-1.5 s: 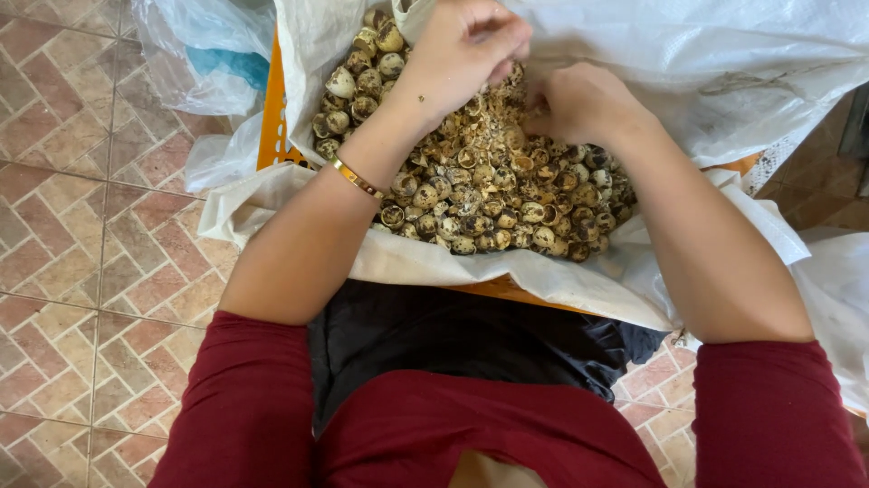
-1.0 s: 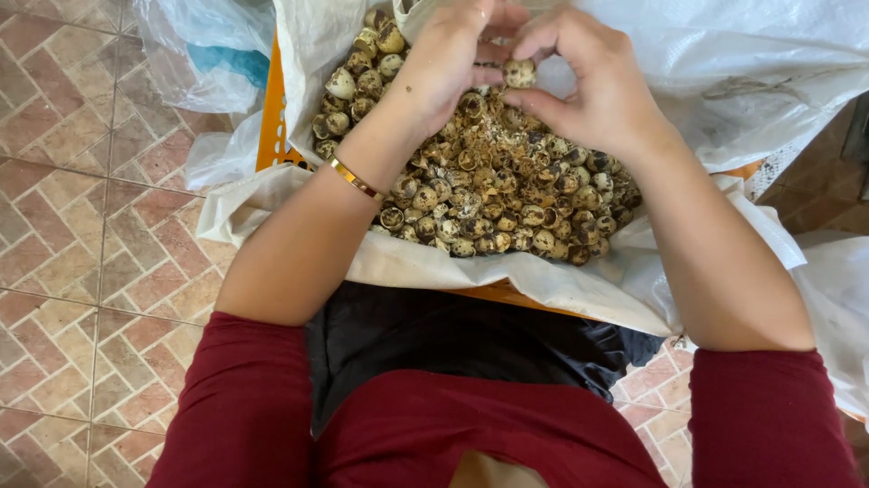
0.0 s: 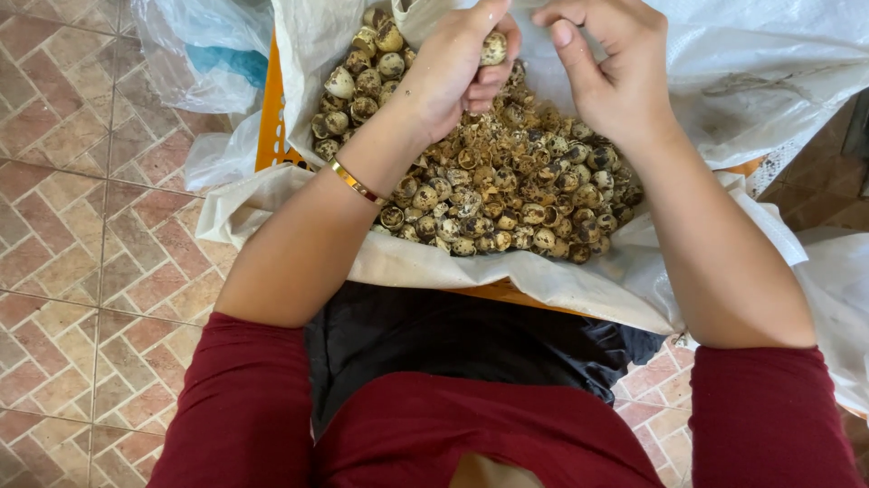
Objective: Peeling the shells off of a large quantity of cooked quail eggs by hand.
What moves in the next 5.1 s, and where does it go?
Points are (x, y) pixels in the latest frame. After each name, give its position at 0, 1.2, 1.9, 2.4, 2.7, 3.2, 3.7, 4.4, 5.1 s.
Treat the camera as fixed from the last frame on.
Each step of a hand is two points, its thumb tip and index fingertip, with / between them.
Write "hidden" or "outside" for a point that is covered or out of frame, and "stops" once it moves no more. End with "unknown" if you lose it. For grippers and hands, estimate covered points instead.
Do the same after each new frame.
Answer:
speckled quail eggshell: (493, 49) hidden (515, 72) (541, 59) (544, 62) (545, 60) (548, 67) (532, 61) (508, 86)
left hand: outside/(515, 61) (524, 11)/(500, 85) (524, 12)/(530, 94) (553, 48)/(565, 39) (558, 55)/(553, 14) (506, 10)/(545, 52) (512, 16)/(546, 77) (501, 6)/(549, 72) outside/(542, 41)
right hand: (555, 22)/(537, 24) (556, 20)/(541, 29) (522, 59)/(514, 30) (508, 85)/(508, 20) (517, 78)/(526, 41) (524, 59)/(536, 60) (525, 62)/(544, 79) (525, 59)/(523, 49) (511, 79)/(490, 47)

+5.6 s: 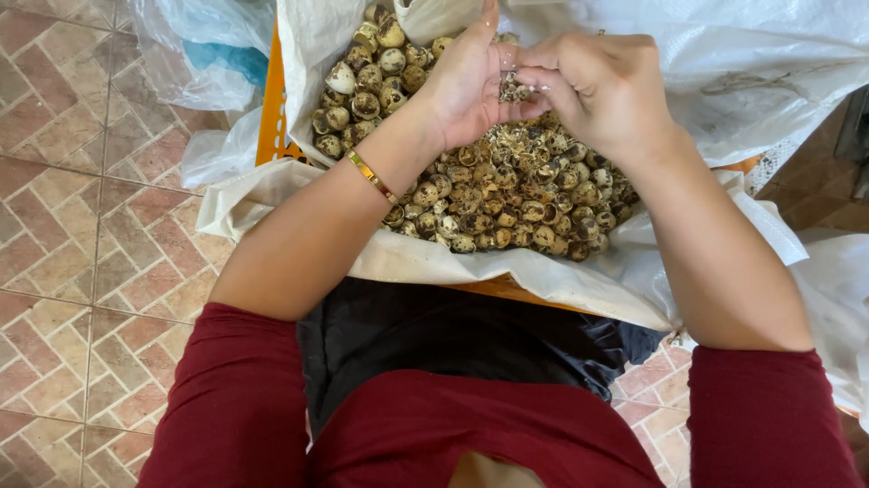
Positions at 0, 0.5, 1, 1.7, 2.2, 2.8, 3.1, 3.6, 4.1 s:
speckled quail eggshell: (513, 88) (516, 94) (511, 93) (496, 96) (505, 83) (512, 78) (515, 75) (522, 70) (505, 91)
left hand: outside/(551, 49) (503, 1)/(551, 60) (498, 1)/(556, 58) (516, 21)/(518, 63) (539, 66)/(549, 55) outside/(498, 57) (518, 42)/(539, 27) (549, 80)/(573, 84) (543, 46)/(533, 86)
right hand: (518, 69)/(527, 69) (531, 62)/(495, 35) (532, 71)/(523, 81) (493, 147)/(513, 93) (538, 31)/(547, 37) outside/(603, 19) outside/(607, 24) outside/(604, 7) outside/(598, 1)

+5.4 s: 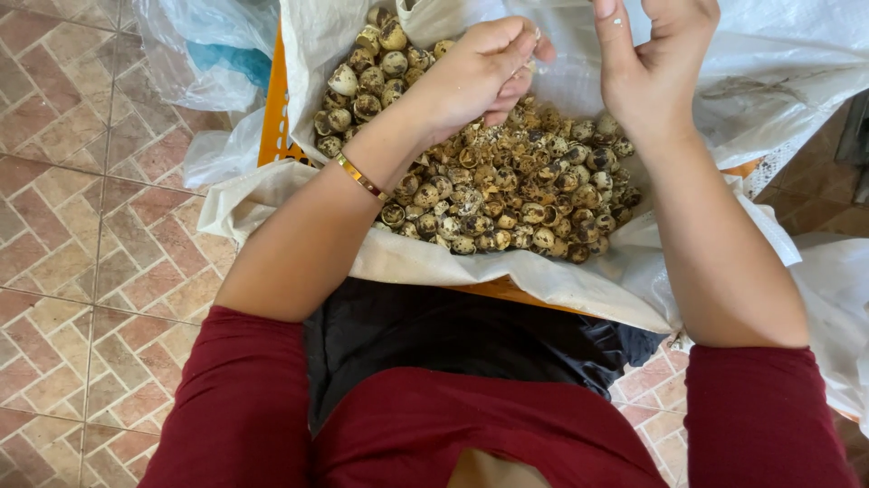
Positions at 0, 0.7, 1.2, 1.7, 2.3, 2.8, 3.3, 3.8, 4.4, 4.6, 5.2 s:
clump of quail eggshell fragments: hidden hidden hidden hidden hidden hidden hidden (520, 97) (500, 85) (498, 79) (529, 73)
left hand: (536, 40)/(549, 66) (541, 36)/(555, 72) (555, 91)/(549, 103) (540, 27)/(515, 77) outside/(505, 74) (519, 21)/(527, 50) (535, 16)/(529, 51) (511, 18)/(525, 32) (509, 15)/(530, 50) (502, 7)/(527, 53) (545, 105)/(557, 69)
right hand: outside/(604, 7) outside/(603, 5) outside/(602, 7) outside/(597, 14) (483, 172)/(495, 126) (485, 147)/(516, 117) (487, 148)/(499, 114) (510, 112)/(506, 102) (504, 79)/(510, 75) (525, 59)/(509, 53) (560, 33)/(539, 27)

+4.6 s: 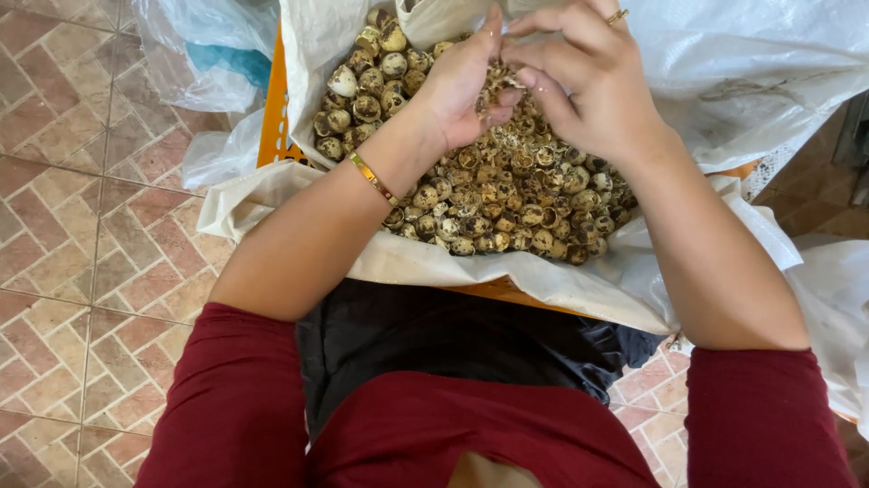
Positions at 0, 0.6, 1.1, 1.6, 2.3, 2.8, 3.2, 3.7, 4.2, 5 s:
clump of quail eggshell fragments: (497, 81) (527, 76) (520, 69) (525, 59) (534, 74) (529, 88) (519, 38) (524, 84) stops
left hand: (501, 10)/(525, 56) (543, 107)/(555, 72) (526, 63)/(540, 66) (537, 75)/(558, 60) (548, 51)/(544, 89) (543, 60)/(519, 109) (532, 48)/(559, 53) (545, 50)/(540, 83) (535, 62)/(560, 68) (559, 107)/(544, 94)
right hand: (523, 63)/(508, 56) (558, 36)/(537, 30) (514, 76)/(517, 50) (572, 20)/(555, 36) outside/(571, 21) stops

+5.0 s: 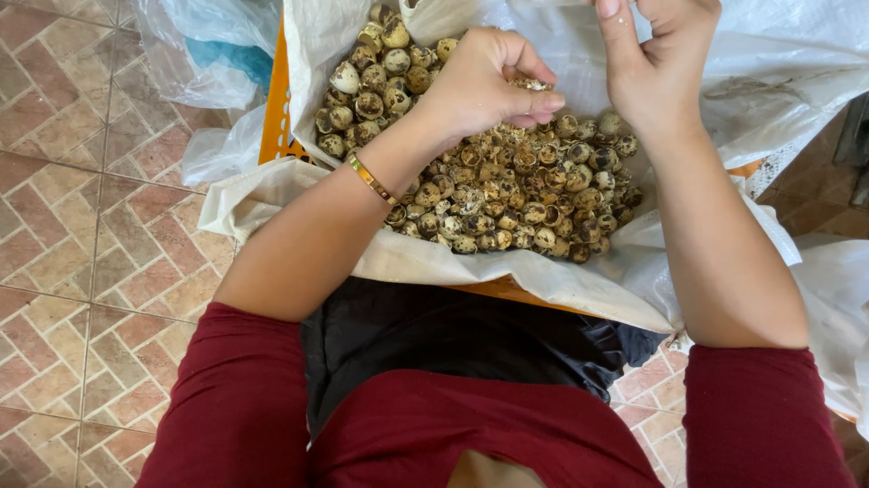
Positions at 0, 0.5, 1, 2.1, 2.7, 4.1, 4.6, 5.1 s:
clump of quail eggshell fragments: (531, 84) (535, 82) (517, 75) (498, 63) (491, 64) (502, 39) (528, 37) (555, 35)
left hand: (565, 104)/(550, 91) (567, 93)/(528, 102) (538, 66)/(559, 71) (507, 34)/(529, 19) (507, 15)/(522, 8) (505, 9)/(497, 69) (530, 59)/(546, 41) (575, 71)/(559, 5)
right hand: outside/(627, 41) outside/(617, 32) outside/(567, 18) (496, 166)/(499, 131) (546, 124)/(511, 121) (524, 56)/(515, 40) (522, 92)/(533, 5) (550, 55)/(515, 37)

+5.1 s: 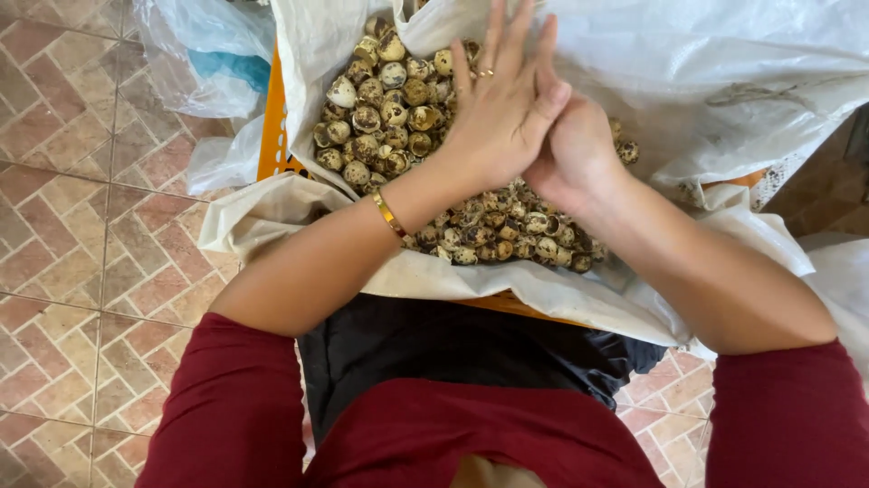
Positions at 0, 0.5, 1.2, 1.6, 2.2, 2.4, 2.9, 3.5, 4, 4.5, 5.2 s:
clump of quail eggshell fragments: (545, 46) (573, 44) (559, 60) (549, 51) (531, 57) (534, 68) (489, 99) (502, 109) (504, 110) (507, 114) (501, 120)
left hand: (566, 83)/(551, 14) (492, 12)/(516, 7) (480, 8)/(536, 41) (476, 10)/(523, 42) (478, 6)/(538, 60) (479, 11)/(536, 65) (481, 8)/(532, 63) (485, 13)/(548, 97) (501, 23)/(547, 89) (529, 58)/(552, 92) (524, 45)/(552, 101)
right hand: (542, 66)/(507, 47) (552, 26)/(537, 32) (570, 33)/(544, 78) (546, 47)/(516, 42) (527, 62)/(522, 81) (527, 70)/(526, 104) (512, 89)/(486, 95) (520, 99)/(546, 119) (517, 80)/(497, 86) (513, 98)/(526, 107) (511, 93)/(511, 111)

